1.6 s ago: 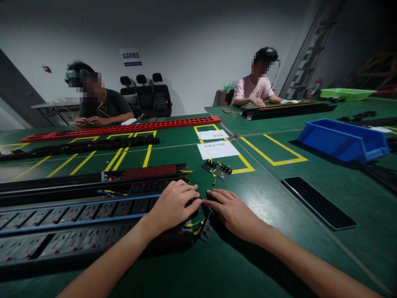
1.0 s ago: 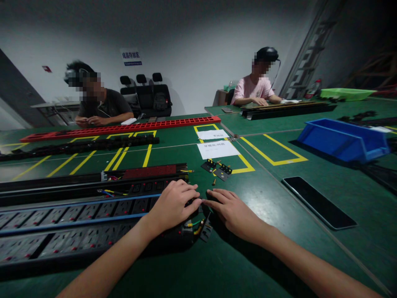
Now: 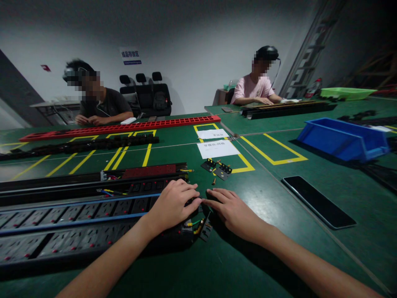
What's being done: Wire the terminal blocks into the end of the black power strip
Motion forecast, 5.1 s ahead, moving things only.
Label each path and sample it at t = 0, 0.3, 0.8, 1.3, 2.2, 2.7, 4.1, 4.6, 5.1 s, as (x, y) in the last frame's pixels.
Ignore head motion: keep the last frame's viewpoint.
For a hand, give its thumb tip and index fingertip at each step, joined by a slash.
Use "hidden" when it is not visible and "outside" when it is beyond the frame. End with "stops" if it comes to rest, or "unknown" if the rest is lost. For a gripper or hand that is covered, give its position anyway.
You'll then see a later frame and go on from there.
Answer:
left hand: (201, 201)/(200, 197) (201, 200)/(200, 197) (201, 200)/(200, 197) (200, 201)/(200, 197) (202, 204)/(200, 198) (200, 200)/(199, 197) (185, 182)/(179, 199) stops
right hand: (221, 208)/(201, 200) (221, 209)/(201, 200) (220, 208)/(201, 200) (220, 208)/(201, 200) (219, 209)/(201, 200) (221, 209)/(201, 200) (222, 200)/(208, 187) (225, 205)/(208, 198) (224, 201)/(212, 200)

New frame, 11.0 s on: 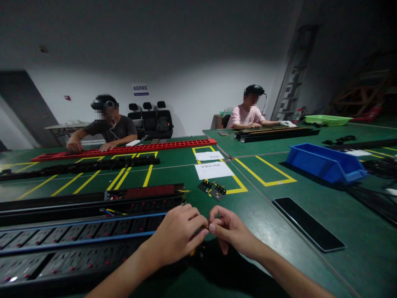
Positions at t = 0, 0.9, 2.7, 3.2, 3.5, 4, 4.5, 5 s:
left hand: (207, 230)/(205, 230) (176, 198)/(176, 203) (189, 200)/(187, 201) (184, 201)/(184, 202) (185, 201)/(185, 203) (185, 200)/(185, 202) (187, 200)/(183, 203) (188, 200)/(182, 205)
right hand: (209, 226)/(212, 224) (212, 213)/(216, 219) (210, 224)/(214, 228) stops

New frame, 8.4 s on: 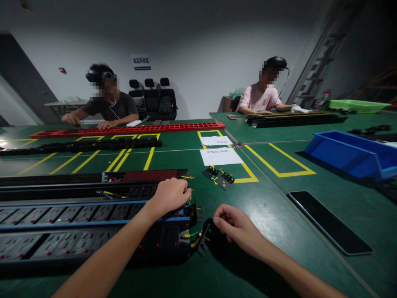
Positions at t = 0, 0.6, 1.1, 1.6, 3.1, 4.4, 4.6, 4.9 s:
black terminal block on grey plate: (225, 180) (225, 180) (225, 180) (225, 180) (221, 196) (222, 193) (219, 192) (217, 193)
right hand: (212, 219)/(216, 224) (212, 219)/(216, 224) (213, 219)/(216, 224) (228, 200)/(225, 194) (231, 197)/(225, 188) (226, 200)/(220, 197) (224, 202)/(217, 197) (222, 205)/(215, 197)

